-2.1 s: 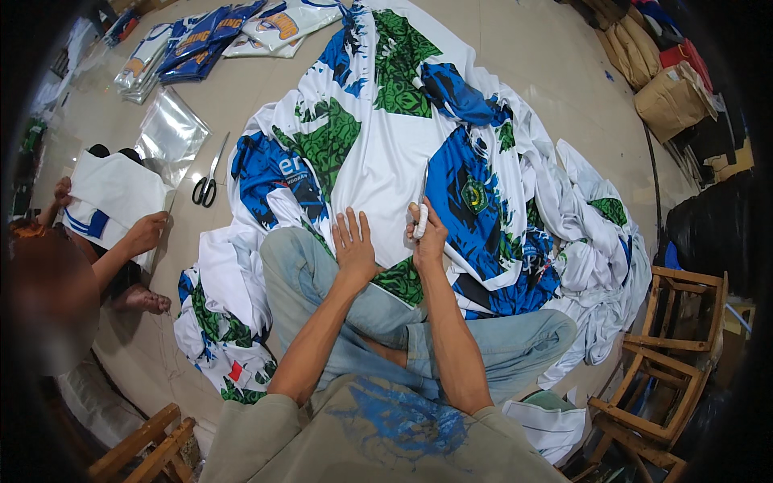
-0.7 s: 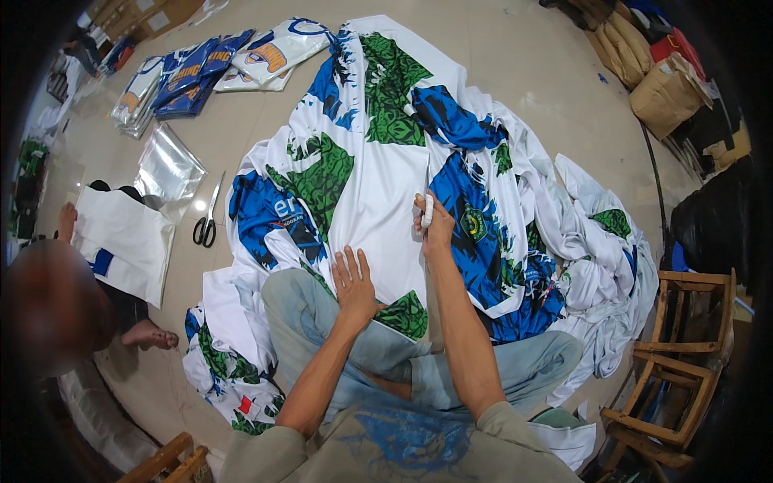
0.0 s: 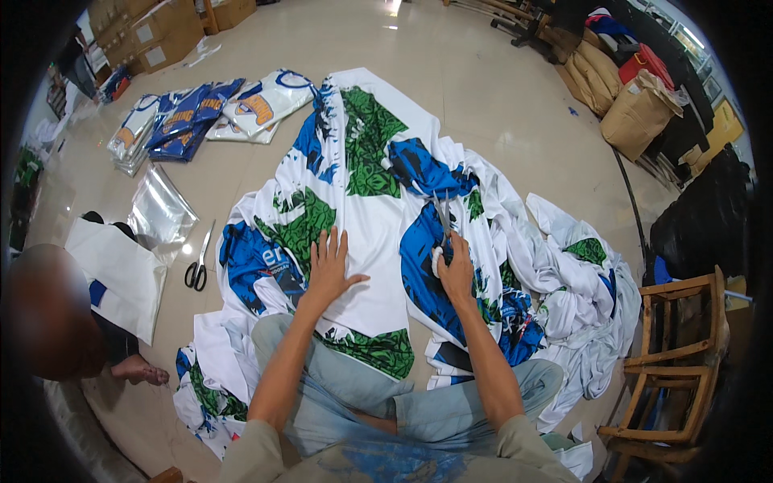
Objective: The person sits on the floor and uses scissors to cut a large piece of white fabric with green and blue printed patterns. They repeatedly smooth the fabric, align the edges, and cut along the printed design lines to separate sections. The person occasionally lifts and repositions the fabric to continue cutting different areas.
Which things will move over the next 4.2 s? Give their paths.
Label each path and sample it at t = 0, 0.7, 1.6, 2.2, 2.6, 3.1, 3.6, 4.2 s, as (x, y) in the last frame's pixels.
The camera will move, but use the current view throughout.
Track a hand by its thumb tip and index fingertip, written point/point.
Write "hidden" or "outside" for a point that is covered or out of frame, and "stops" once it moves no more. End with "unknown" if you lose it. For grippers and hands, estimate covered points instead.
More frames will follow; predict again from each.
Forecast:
white-handled scissors: (444, 232) (497, 263) (511, 213) (509, 281) (474, 167) (524, 111) (482, 264) (425, 362)
large white fabric with green and blue prints: (393, 223) (415, 262) (416, 229) (407, 263) (408, 264) (416, 215) (417, 239) (412, 248)
left hand: (367, 281)/(341, 233) (355, 268)/(356, 233) (332, 202)/(307, 177) (340, 280)/(345, 257) (366, 175)/(373, 158) (284, 93)/(260, 86) (360, 276)/(331, 238) (379, 338)/(350, 293)
right hand: (440, 255)/(454, 233) (484, 285)/(499, 264) (508, 219)/(517, 199) (505, 309)/(514, 286) (484, 182)/(484, 166) (520, 123)/(528, 112) (482, 287)/(490, 266) (433, 368)/(427, 355)

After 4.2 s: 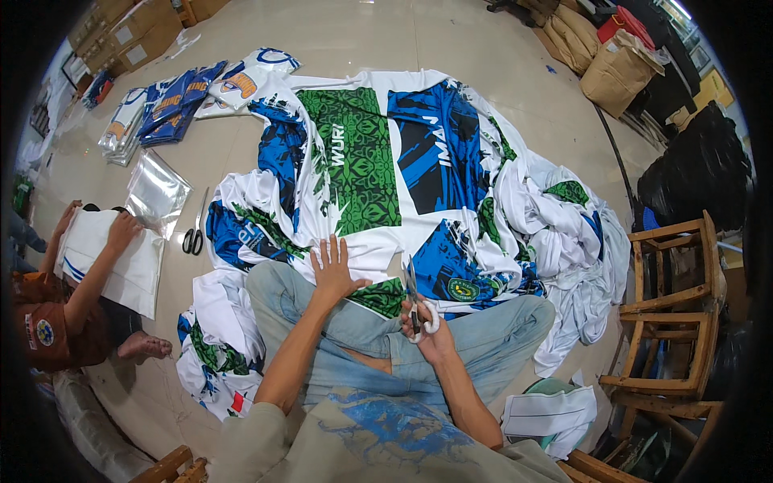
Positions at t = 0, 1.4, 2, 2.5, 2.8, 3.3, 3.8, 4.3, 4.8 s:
white-handled scissors: (415, 299) (408, 278) (412, 270) (411, 267) (411, 262) (409, 261) (408, 250) (408, 237) (408, 231)
right hand: (424, 305)/(418, 293) (402, 282)/(408, 271) (407, 274)/(411, 263) (402, 273)/(409, 260) (403, 266)/(409, 252) (404, 264)/(408, 251) (403, 253)/(407, 240) (401, 241)/(405, 228) (400, 234)/(405, 223)

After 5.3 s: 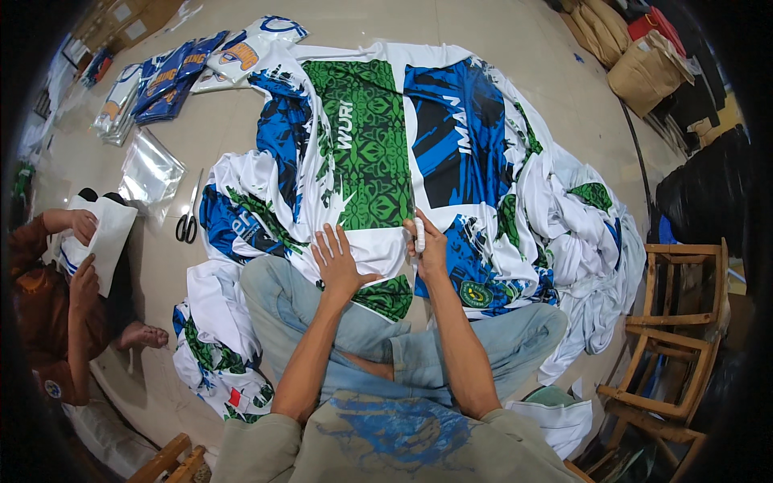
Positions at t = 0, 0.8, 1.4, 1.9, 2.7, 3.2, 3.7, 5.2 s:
white-handled scissors: (418, 221) (418, 199) (415, 188) (416, 181) (416, 163) (415, 154) (414, 144) (461, 161)
right hand: (409, 222)/(415, 208) (412, 204)/(414, 189) (410, 191)/(413, 179) (408, 183)/(413, 171) (407, 165)/(413, 157) (406, 155)/(412, 148) (406, 146)/(410, 140) (461, 177)/(472, 154)

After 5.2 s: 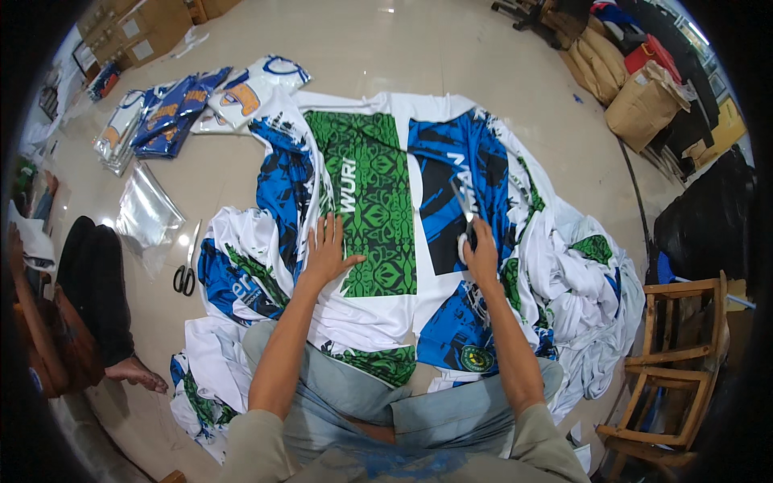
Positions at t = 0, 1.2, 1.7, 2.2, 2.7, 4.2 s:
white-handled scissors: (469, 225) (471, 205) (451, 301) (422, 312) (422, 298) (421, 285)
large white fabric with green and blue prints: (408, 235) (416, 261) (413, 262) (416, 265) (412, 268) hidden
left hand: (368, 259)/(340, 216) (369, 203)/(353, 173) (390, 272)/(373, 230) (379, 311)/(349, 257) (384, 306)/(349, 253) unknown
right hand: (468, 242)/(480, 218) (466, 219)/(478, 199) (459, 302)/(454, 287) (418, 322)/(423, 304) (415, 301)/(420, 285) (413, 287)/(420, 273)

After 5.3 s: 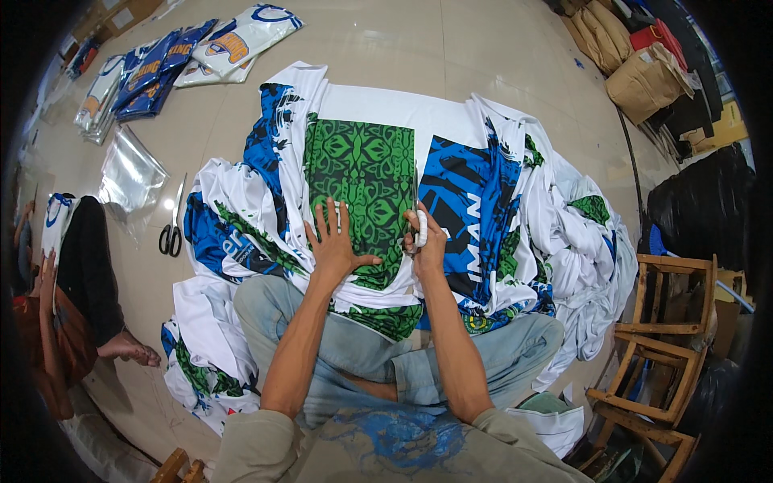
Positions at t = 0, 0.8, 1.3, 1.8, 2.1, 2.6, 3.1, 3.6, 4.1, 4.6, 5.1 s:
white-handled scissors: (419, 211) (418, 196) (420, 187) (420, 176) (421, 170) (421, 159) (421, 150) (422, 137) (421, 124) (424, 110) (465, 217)
right hand: (410, 215)/(417, 204) (408, 198)/(415, 188) (410, 188)/(416, 178) (413, 179)/(418, 169) (413, 174)/(417, 165) (414, 162)/(418, 154) (413, 151)/(417, 146) (415, 139)/(418, 134) (414, 124)/(418, 120) (416, 111)/(421, 104) (464, 239)/(475, 219)

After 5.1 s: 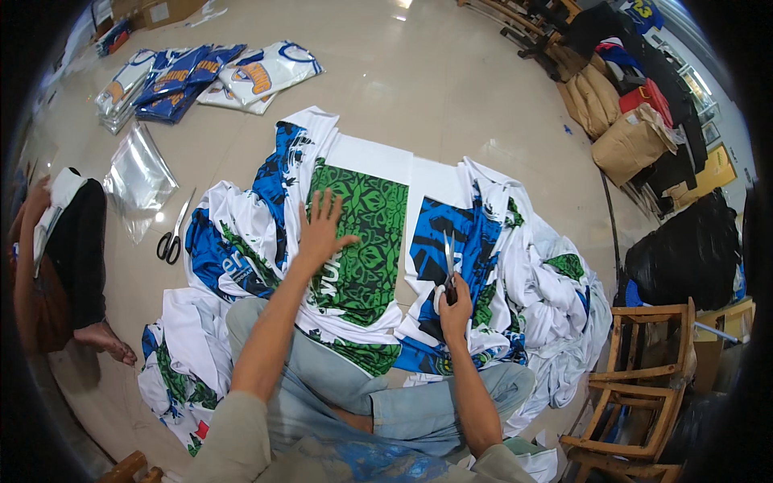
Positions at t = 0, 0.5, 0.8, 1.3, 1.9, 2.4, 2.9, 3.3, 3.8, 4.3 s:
white-handled scissors: (449, 270) (501, 292) (422, 300) (407, 296) (411, 281) (408, 281) (407, 282) (407, 283) (411, 280) (410, 276)
large white fabric with green and blue prints: (393, 254) (369, 269) (383, 266) (379, 266) stops
left hand: (359, 243)/(334, 198) (345, 294)/(311, 262) (393, 273)/(381, 234) (392, 275)/(388, 246) (389, 273)/(397, 253) stops
right hand: (446, 290)/(459, 273) (489, 303)/(504, 293) (421, 322)/(432, 297) (403, 307)/(408, 289) (409, 290)/(412, 275) (402, 287)/(409, 273) (401, 290)/(409, 273) (399, 289)/(409, 275) (405, 285)/(412, 270) (401, 280)/(411, 266)

